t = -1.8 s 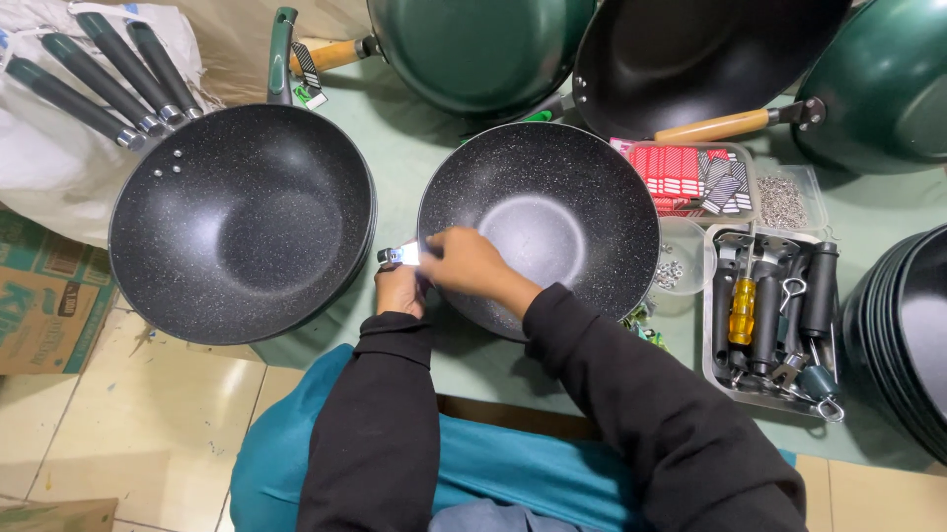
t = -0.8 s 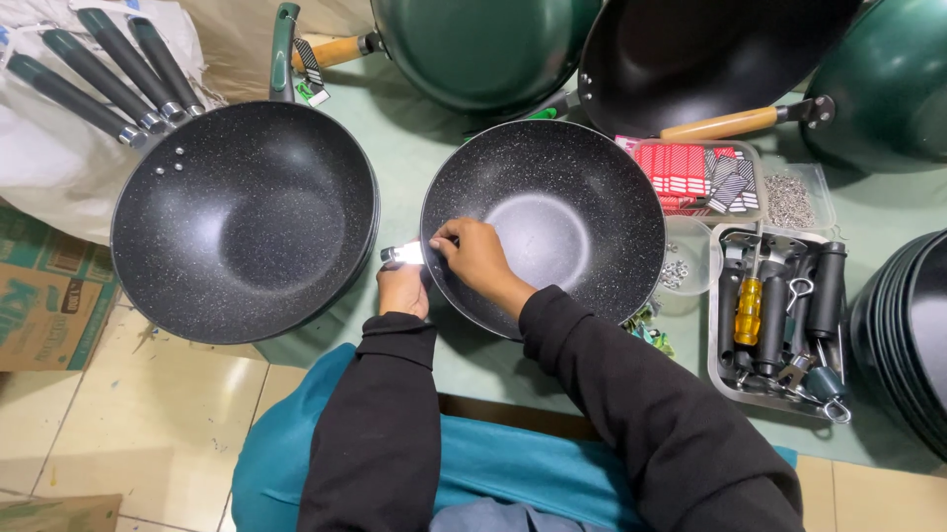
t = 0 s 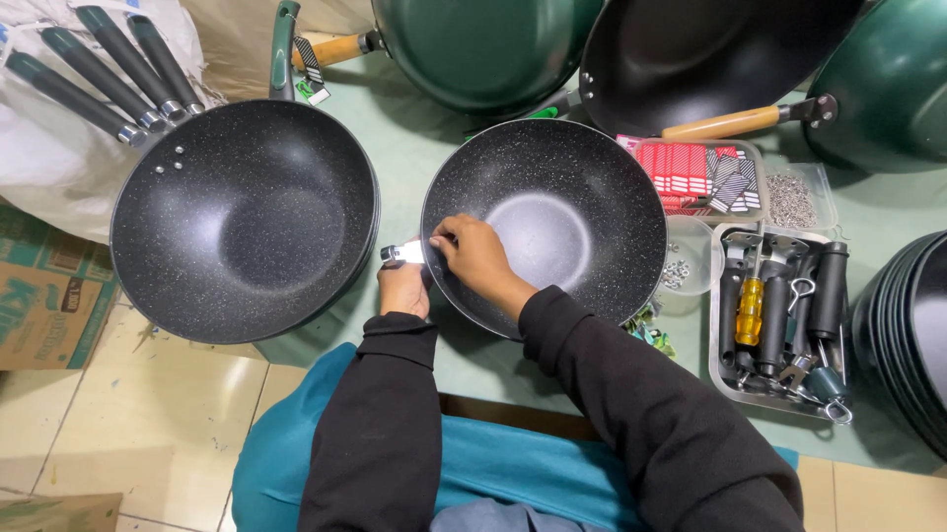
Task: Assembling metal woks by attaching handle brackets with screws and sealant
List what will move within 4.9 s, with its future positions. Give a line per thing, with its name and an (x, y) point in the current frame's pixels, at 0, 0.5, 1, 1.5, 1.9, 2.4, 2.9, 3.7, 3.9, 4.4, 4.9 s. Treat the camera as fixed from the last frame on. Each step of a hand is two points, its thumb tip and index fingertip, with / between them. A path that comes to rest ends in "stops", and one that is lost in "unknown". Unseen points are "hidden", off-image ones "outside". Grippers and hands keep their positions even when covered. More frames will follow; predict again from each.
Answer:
speckled black wok with green exterior: (545, 229) (545, 229) (545, 229) (545, 229) (545, 229) (545, 229) (542, 232) (525, 237) (516, 231) (575, 185) (577, 238)
shiny metal handle bracket: (404, 253) (405, 253) (404, 254) (404, 253) (404, 252) (404, 254) (407, 257) (384, 265) (373, 261) (621, 232) (703, 204)
left hand: (431, 254)/(420, 235) (431, 256)/(422, 237) (431, 257)/(419, 240) (432, 259)/(417, 241) (431, 255)/(420, 237) (430, 254)/(417, 247) (430, 246)/(427, 248) (416, 250)/(404, 241) (403, 234)/(390, 226) (606, 175)/(606, 169) (679, 180)/(674, 176)
right hand: (434, 239)/(436, 237) (435, 239)/(437, 240) (434, 240)/(438, 240) (433, 238)/(436, 238) (433, 242)/(434, 236) (434, 240)/(433, 235) (428, 307)/(430, 244) (434, 317)/(414, 245) (439, 315)/(406, 235) (572, 280)/(592, 199) (649, 260)/(662, 211)

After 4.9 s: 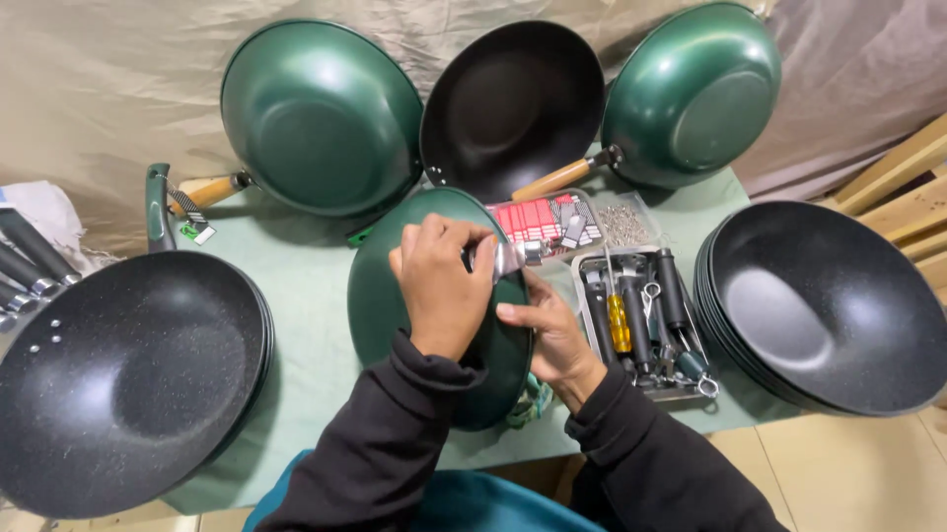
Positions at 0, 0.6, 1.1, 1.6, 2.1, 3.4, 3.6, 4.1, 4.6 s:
speckled black wok with green exterior: (436, 306) (455, 306) (456, 306) (455, 312) stops
shiny metal handle bracket: (513, 257) (547, 251) stops
left hand: (491, 243)/(486, 242) (522, 239)/(517, 238) (523, 237)/(516, 238) (518, 233)/(518, 235) (522, 232)/(521, 233) (521, 240)/(519, 241) stops
right hand: (494, 309)/(494, 267) (528, 260)/(524, 261) (524, 255)/(525, 267) (526, 265)/(525, 273) (524, 258)/(524, 266) stops

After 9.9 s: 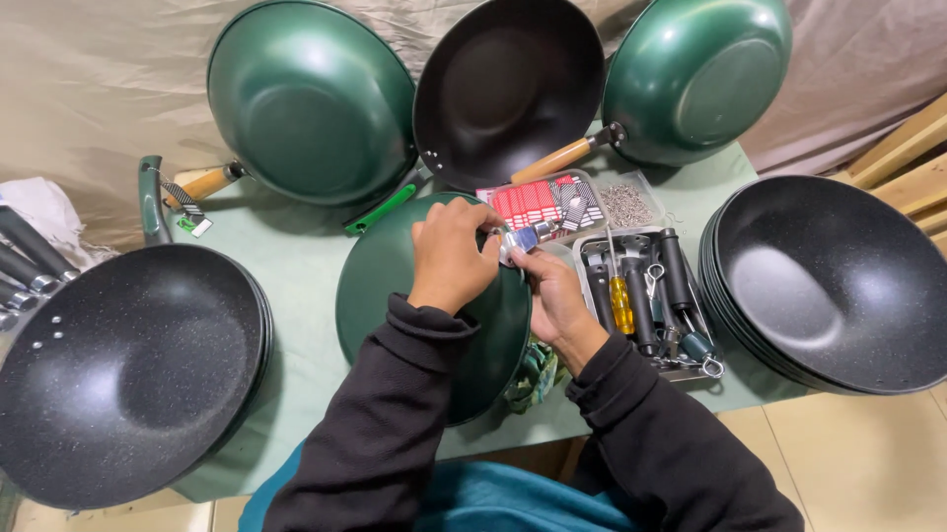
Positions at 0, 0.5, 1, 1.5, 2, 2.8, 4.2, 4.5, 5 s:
speckled black wok with green exterior: (434, 307) (395, 306) (394, 284) (406, 294) (401, 294) (410, 295) stops
shiny metal handle bracket: (524, 239) (450, 231) (321, 304) (312, 366) (296, 374) (297, 365) stops
left hand: (497, 242)/(499, 232) (429, 241)/(427, 244) (329, 317)/(327, 313) (348, 358)/(325, 343) (329, 349)/(320, 354) stops
right hand: (509, 248)/(506, 248) (430, 303)/(429, 257) (358, 357)/(320, 312) (370, 384)/(322, 338) (356, 401)/(320, 369) (496, 241)/(485, 232) (536, 276)/(538, 274) (540, 272)/(544, 272) (540, 287)/(544, 281)

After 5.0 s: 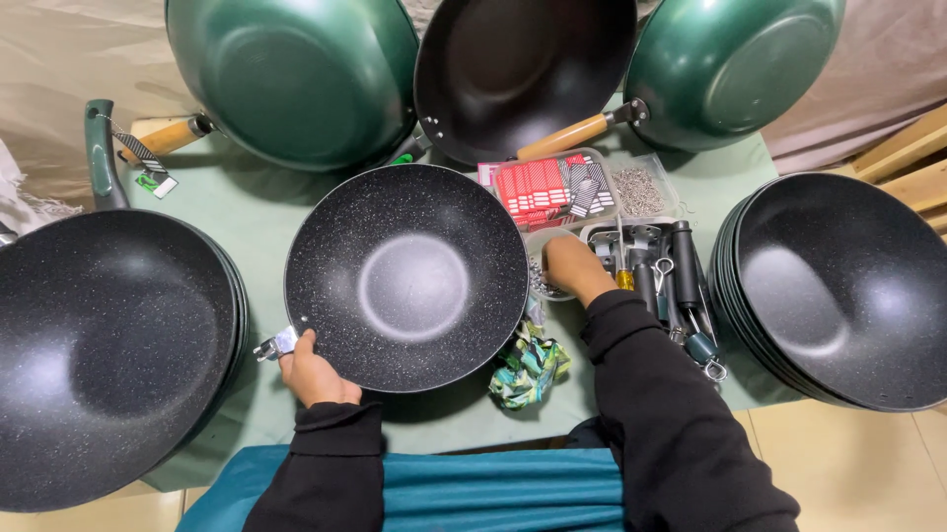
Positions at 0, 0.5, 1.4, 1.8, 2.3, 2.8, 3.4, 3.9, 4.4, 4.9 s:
left hand: (307, 333)/(300, 335) (307, 333)/(303, 336) (285, 328)/(301, 329) (275, 342)/(302, 326) (286, 361)/(315, 334) (297, 354)/(318, 334) (325, 334)/(321, 327) (319, 335)/(322, 337) stops
right hand: (543, 275)/(547, 268) (550, 261)/(555, 261) (556, 260)/(558, 262) (540, 235)/(543, 230) (307, 369)/(303, 364) (300, 377)/(298, 375) (329, 321)/(329, 320) (328, 326)/(326, 321) stops

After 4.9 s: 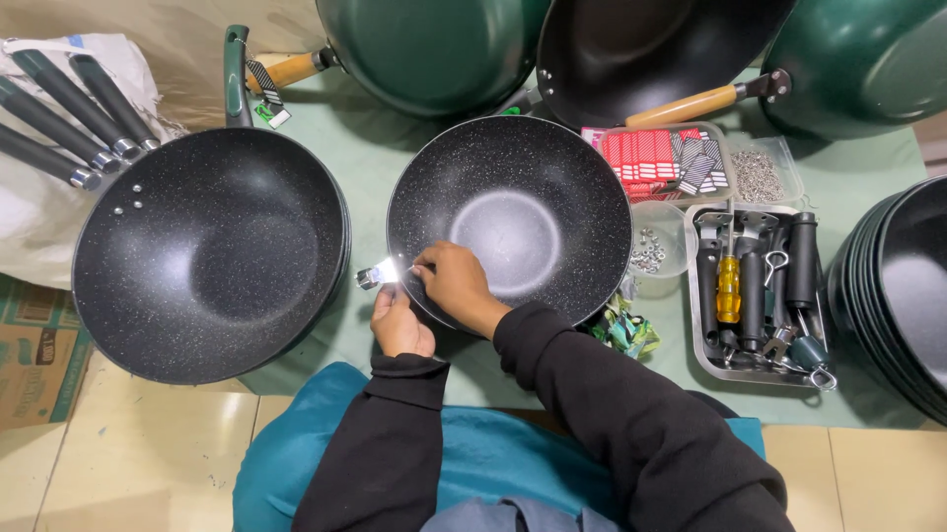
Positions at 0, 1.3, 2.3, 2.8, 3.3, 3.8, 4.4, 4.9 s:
right hand: (417, 270)/(415, 266) (396, 293)/(410, 276) (424, 270)/(415, 265) stops

